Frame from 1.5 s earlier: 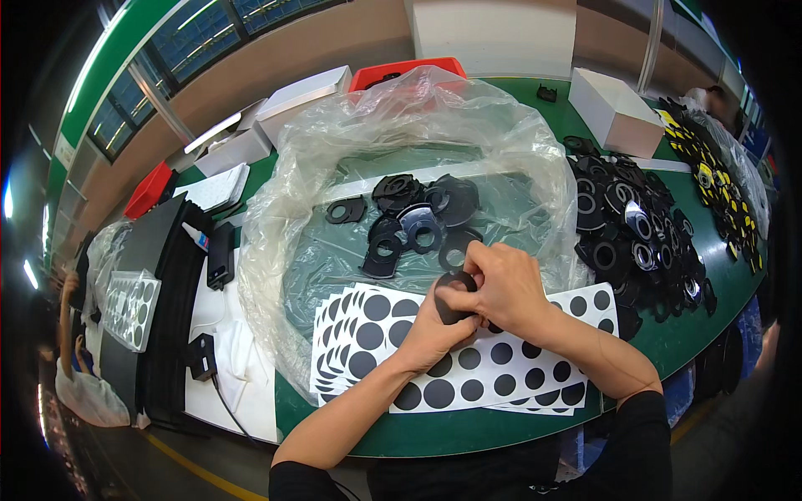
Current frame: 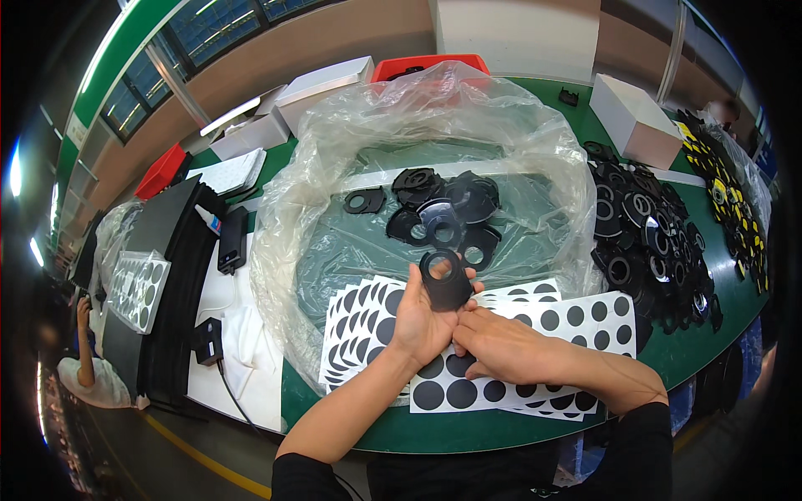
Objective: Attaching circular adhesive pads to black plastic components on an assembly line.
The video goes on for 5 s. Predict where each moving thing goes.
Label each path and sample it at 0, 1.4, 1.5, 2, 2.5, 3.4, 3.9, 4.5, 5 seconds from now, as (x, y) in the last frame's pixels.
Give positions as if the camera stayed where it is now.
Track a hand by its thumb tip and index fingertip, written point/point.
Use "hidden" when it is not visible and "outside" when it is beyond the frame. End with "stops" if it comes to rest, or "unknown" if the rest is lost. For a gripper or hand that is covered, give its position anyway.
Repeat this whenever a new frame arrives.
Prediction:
black plastic plate with round hole: (445, 281) (454, 287) (454, 287) (453, 288) (450, 286) (472, 294) hidden hidden hidden
black plastic plate with round hole: (441, 224) (441, 224) (441, 224) (441, 224) (441, 224) (441, 224) (441, 224) (431, 260) (452, 284)
left hand: (409, 264)/(454, 261) (422, 265)/(465, 272) (422, 265)/(463, 272) (436, 267)/(461, 274) (449, 279)/(454, 273) (495, 321)/(490, 292) (412, 261)/(437, 229) (416, 250)/(435, 256) (418, 262)/(458, 270)
right hand: (473, 376)/(466, 345) (472, 270)/(481, 255) (472, 270)/(482, 257) (472, 272)/(481, 260) (472, 278)/(470, 257) (482, 287)/(503, 277) (661, 161)/(661, 151) (463, 392)/(461, 375) (463, 402)/(465, 393)

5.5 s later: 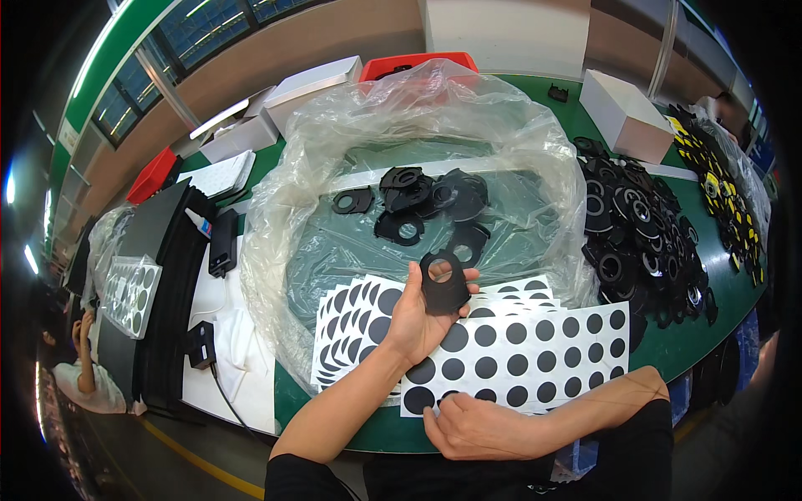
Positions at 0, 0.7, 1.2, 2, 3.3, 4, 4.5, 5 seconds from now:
black plastic plate with round hole: (444, 283) (444, 288) (443, 287) (444, 289) (460, 293) hidden hidden hidden
black plastic plate with round hole: (467, 243) (467, 243) (467, 243) (467, 243) (467, 243) (461, 243) (414, 254) (423, 281)
left hand: (410, 261)/(449, 267) (410, 262)/(454, 272) (409, 263)/(452, 273) (444, 283)/(454, 276) (485, 320)/(479, 289) (455, 266)/(449, 258) (386, 218)/(424, 243) (388, 267)/(424, 267)
right hand: (454, 427)/(455, 416) (460, 267)/(467, 258) (457, 268)/(467, 260) (454, 276)/(464, 266) (478, 283)/(487, 272) (532, 260)/(528, 243) (463, 344)/(460, 323) (464, 347)/(461, 335)

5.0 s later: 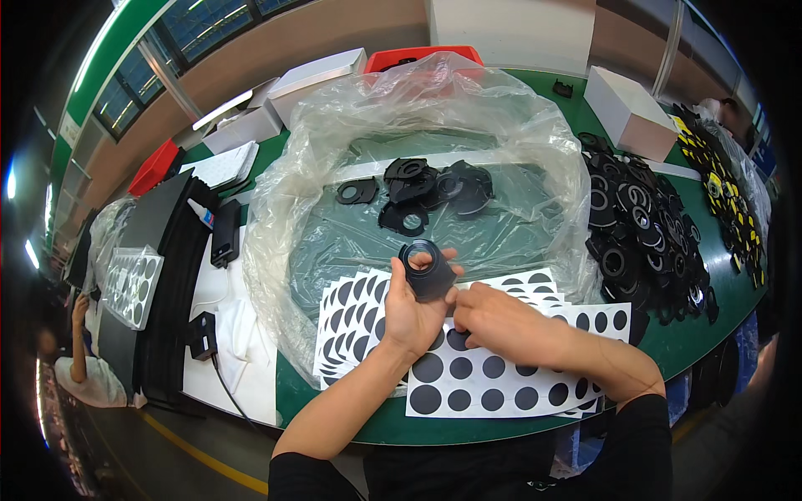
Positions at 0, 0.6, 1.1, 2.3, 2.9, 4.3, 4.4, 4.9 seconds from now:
black plastic plate with round hole: (427, 272) (439, 279) (443, 278) (442, 277) (441, 279) hidden hidden hidden
white sheet of black circular pads: (524, 363) (521, 371) (521, 371) (521, 371) (521, 371) (521, 371) (521, 371) (497, 334)
left hand: (392, 258)/(428, 258) (401, 255)/(451, 258) (405, 255)/(456, 265) (430, 256)/(457, 266) (444, 272)/(451, 271) (393, 249)/(395, 236) (376, 256)/(373, 244) (377, 333)/(339, 293)
right hand: (468, 339)/(465, 327) (456, 280)/(455, 258) (457, 261)/(465, 252) (455, 263)/(466, 257) (461, 269)/(461, 251) (621, 292)/(634, 251) (557, 416)/(568, 344) (542, 364)/(533, 330)

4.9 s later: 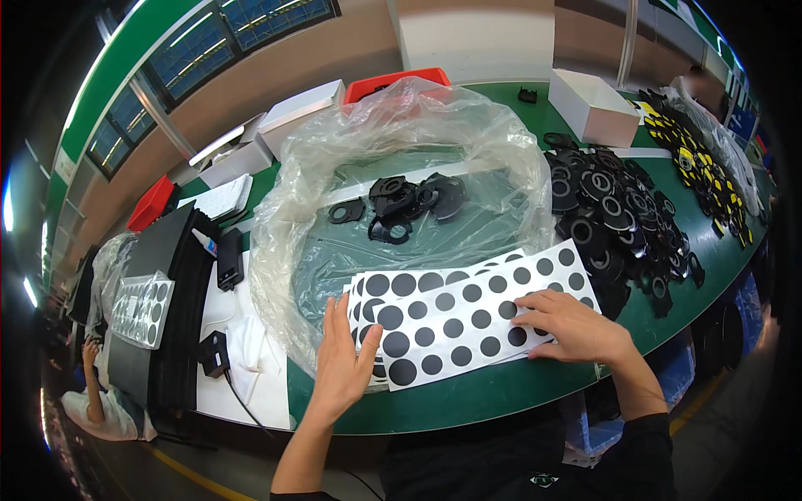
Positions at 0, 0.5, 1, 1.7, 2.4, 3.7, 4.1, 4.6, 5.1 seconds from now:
black plastic plate with round hole: hidden hidden hidden (429, 216) (422, 272) (424, 274) stops
left hand: (377, 329)/(341, 298) (400, 186)/(381, 173) (388, 250)/(380, 234) (441, 245)/(376, 214) (394, 252)/(432, 245) (394, 253)/(435, 261) (391, 255)/(430, 265) (391, 256)/(429, 264) (422, 274)/(432, 265)
right hand: (532, 344)/(518, 314) (431, 200)/(449, 164) (465, 211)/(467, 202) (458, 212)/(447, 192) (421, 377)/(413, 364) (439, 253)/(441, 238) (436, 259)/(440, 247) (434, 261)/(441, 250) (433, 263)/(440, 254)

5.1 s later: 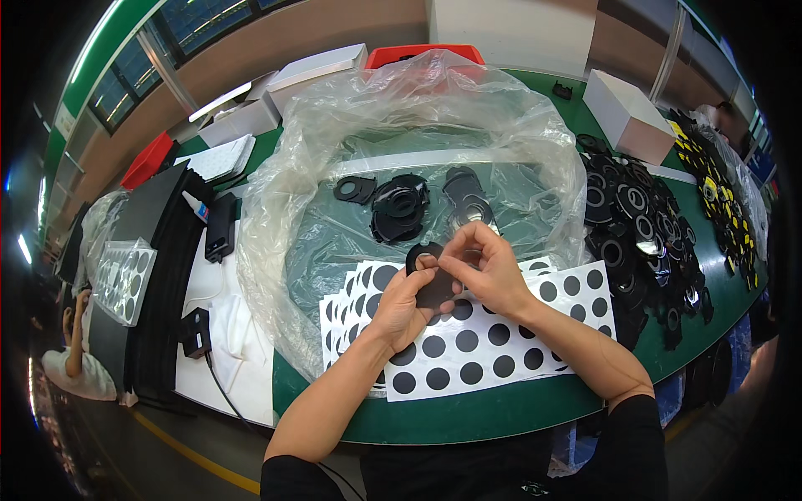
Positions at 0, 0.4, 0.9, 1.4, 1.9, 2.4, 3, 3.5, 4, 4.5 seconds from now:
black plastic plate with round hole: (431, 276) (432, 276) (449, 281) (551, 198) hidden hidden hidden hidden hidden hidden
black plastic plate with round hole: hidden hidden hidden (406, 200) (399, 202) (411, 255) (427, 266) (419, 269) stops
white sheet of black circular pads: (500, 334) (500, 334) (500, 334) (500, 334) (500, 334) (509, 348) (511, 355) stops
left hand: (430, 270)/(442, 261) (436, 269)/(448, 267) (472, 310)/(468, 283) (434, 247)/(437, 219) (397, 209)/(401, 184) (392, 234)/(413, 226) (395, 242)/(439, 242) (386, 246)/(427, 256) unknown
right hand: (444, 261)/(453, 251) (459, 254)/(458, 240) (451, 263)/(473, 259) (567, 168)/(561, 166) (489, 273)/(480, 260) (419, 361)/(411, 336) (436, 394)/(439, 383) (433, 253)/(438, 262) stops

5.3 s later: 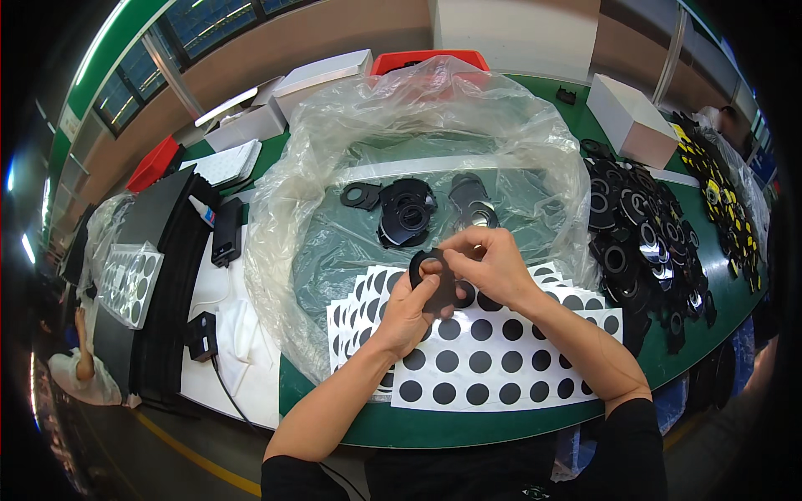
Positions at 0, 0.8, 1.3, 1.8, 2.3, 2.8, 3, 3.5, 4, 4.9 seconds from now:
black plastic plate with round hole: (432, 281) (492, 223) hidden hidden hidden hidden hidden hidden hidden hidden
black plastic plate with round hole: hidden hidden (472, 207) (432, 188) (393, 266) (403, 272) (401, 271) (426, 277) stops
left hand: (438, 274)/(446, 265) (452, 291)/(446, 250) (501, 225)/(470, 214) (449, 200)/(420, 185) (408, 292)/(400, 261) (406, 306)/(403, 271) (405, 306)/(400, 271) (392, 251)/(437, 257) (393, 252)/(433, 268) (427, 274)/(435, 267)
right hand: (448, 254)/(445, 253) (514, 191)/(512, 184) (578, 163)/(582, 157) (425, 333)/(425, 314) (430, 329)/(430, 308) (433, 344)/(430, 341) (440, 389)/(424, 381) (445, 251)/(448, 235) (441, 260)/(450, 249) (439, 266)/(449, 257)

